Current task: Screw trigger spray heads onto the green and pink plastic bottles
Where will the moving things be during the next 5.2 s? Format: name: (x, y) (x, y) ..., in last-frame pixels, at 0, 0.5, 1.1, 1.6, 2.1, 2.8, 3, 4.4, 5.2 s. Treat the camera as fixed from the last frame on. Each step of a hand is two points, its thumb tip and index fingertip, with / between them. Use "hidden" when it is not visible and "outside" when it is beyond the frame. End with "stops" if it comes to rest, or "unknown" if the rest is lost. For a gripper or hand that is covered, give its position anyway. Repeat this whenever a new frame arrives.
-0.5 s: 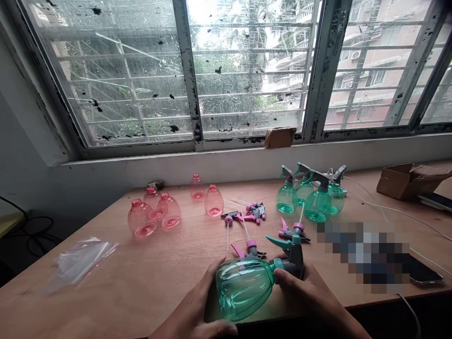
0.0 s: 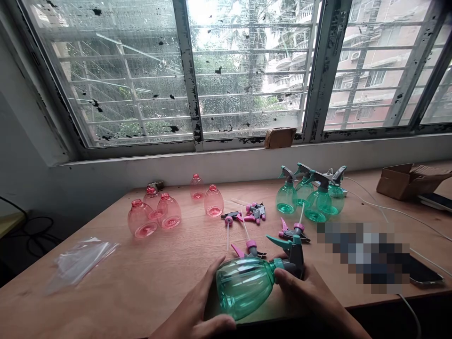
left hand: (231, 316)/(224, 258) (231, 328)/(223, 257) (232, 319)/(223, 258) (231, 320)/(223, 259) (231, 320)/(224, 259) (231, 322)/(224, 260) (232, 320)/(224, 259) (229, 327)/(224, 257) (230, 331)/(223, 255)

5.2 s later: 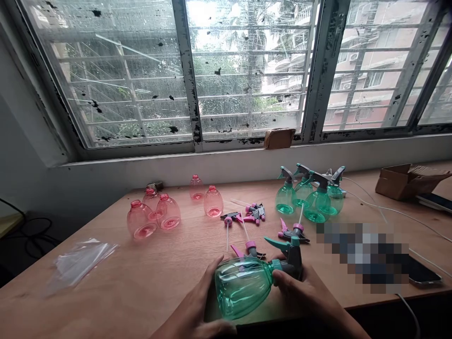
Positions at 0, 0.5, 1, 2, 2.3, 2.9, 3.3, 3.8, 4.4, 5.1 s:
left hand: (230, 332)/(223, 255) (231, 327)/(224, 257) (227, 310)/(224, 257) (233, 335)/(224, 256) (227, 304)/(222, 255) (234, 326)/(227, 258) (232, 327)/(225, 258) (223, 294)/(222, 255) (226, 299)/(223, 255) (227, 299)/(225, 257)
right hand: (273, 268)/(270, 264) (273, 267)/(272, 265) (271, 266)/(272, 265) (273, 268)/(270, 265) (273, 268)/(270, 265) (274, 267)/(271, 271) (274, 269)/(273, 273) (273, 271)/(272, 271) (274, 272)/(274, 276) (275, 268)/(272, 270)

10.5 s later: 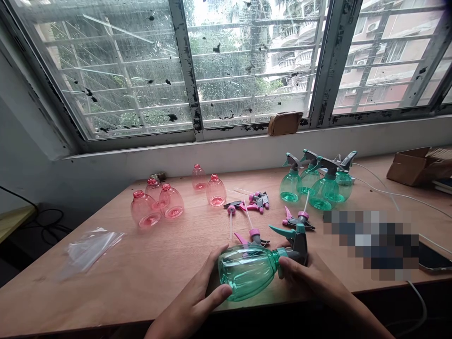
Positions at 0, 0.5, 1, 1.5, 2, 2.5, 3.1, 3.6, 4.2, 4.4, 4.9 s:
left hand: (230, 284)/(228, 246) (230, 286)/(229, 247) (234, 308)/(227, 245) (231, 295)/(230, 246) (235, 306)/(231, 247) (238, 320)/(229, 247) (236, 310)/(228, 246) (239, 320)/(232, 246) (240, 326)/(230, 247) (234, 302)/(229, 246) (235, 300)/(229, 245)
right hand: (277, 254)/(275, 253) (278, 262)/(275, 265) (278, 262)/(277, 265) (278, 262)/(279, 268) (278, 262)/(277, 262) stops

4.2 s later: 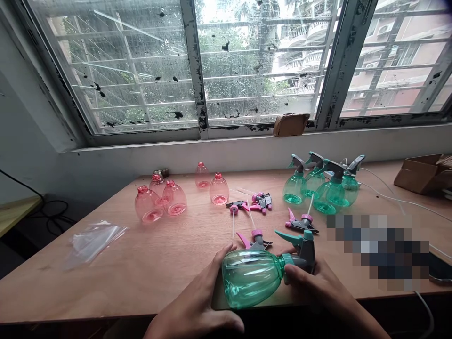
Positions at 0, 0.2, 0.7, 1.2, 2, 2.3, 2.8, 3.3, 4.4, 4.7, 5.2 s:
left hand: (241, 325)/(233, 245) (236, 300)/(232, 245) (237, 299)/(232, 243) (239, 313)/(231, 243) (236, 298)/(231, 244) (240, 321)/(231, 244) (240, 322)/(229, 242) (239, 306)/(232, 244) (232, 294)/(232, 244) (236, 315)/(229, 244) (235, 299)/(230, 244)

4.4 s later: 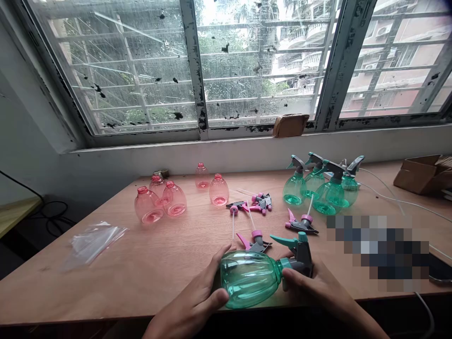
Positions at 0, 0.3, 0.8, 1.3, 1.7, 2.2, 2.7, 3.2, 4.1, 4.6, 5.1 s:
left hand: (232, 295)/(232, 245) (236, 316)/(229, 245) (235, 300)/(230, 245) (232, 292)/(231, 244) (236, 311)/(231, 244) (235, 296)/(231, 244) (236, 302)/(232, 245) (237, 319)/(231, 245) stops
right hand: (280, 266)/(278, 268) (282, 263)/(279, 266) (280, 267)/(280, 272) (280, 268)/(279, 272) (281, 262)/(281, 265) (281, 264)/(281, 270) (280, 265)/(282, 278) (280, 265)/(279, 270) (280, 266)/(279, 267) (281, 267)/(279, 266) (280, 266)/(280, 271)

